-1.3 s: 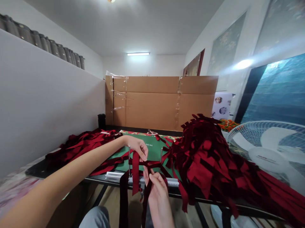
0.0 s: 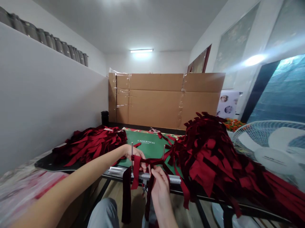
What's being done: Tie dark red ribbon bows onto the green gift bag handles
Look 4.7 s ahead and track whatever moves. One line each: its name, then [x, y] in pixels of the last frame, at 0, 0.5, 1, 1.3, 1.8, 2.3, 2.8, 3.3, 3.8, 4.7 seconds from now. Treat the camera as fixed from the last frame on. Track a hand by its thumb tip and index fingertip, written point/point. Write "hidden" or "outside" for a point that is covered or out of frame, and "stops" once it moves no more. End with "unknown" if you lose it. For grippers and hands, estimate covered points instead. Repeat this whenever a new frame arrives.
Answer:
dark red ribbon: [143, 165] [143, 165] [144, 166] [144, 166] [144, 170] [145, 169] [145, 173] [147, 178] stops
left hand: [141, 167]/[142, 170] [142, 153]/[142, 155] [140, 174]/[139, 174] [141, 173]/[139, 170] [142, 190]/[142, 203] [144, 180]/[146, 187] [143, 196]/[145, 186] [150, 205]/[154, 206] [148, 204]/[153, 207] [148, 199]/[152, 206]
right hand: [152, 169]/[154, 175] [153, 169]/[156, 177] [151, 170]/[154, 174] [151, 168]/[154, 175] [151, 169]/[155, 176] [151, 168]/[156, 177] [150, 193]/[153, 192] [147, 211]/[152, 217] [148, 216]/[146, 205] [142, 226]/[142, 226]

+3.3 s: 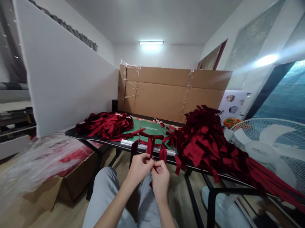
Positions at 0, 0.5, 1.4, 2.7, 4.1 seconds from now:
left hand: [152, 159]/[154, 161] [151, 158]/[154, 161] [151, 155]/[153, 161] [148, 156]/[146, 159] [149, 155]/[146, 160]
right hand: [150, 163]/[153, 167] [150, 165]/[148, 162] [146, 169]/[146, 172] [152, 155]/[148, 156] [154, 153]/[156, 148]

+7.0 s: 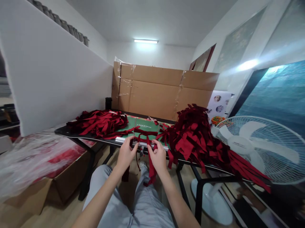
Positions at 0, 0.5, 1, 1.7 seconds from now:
left hand: [137, 144]/[135, 138] [140, 135]/[141, 138] [142, 138]/[141, 141] [140, 164]/[138, 167]
right hand: [150, 146]/[152, 142] [153, 137]/[152, 140] [150, 144]/[149, 147] [141, 171]/[143, 178]

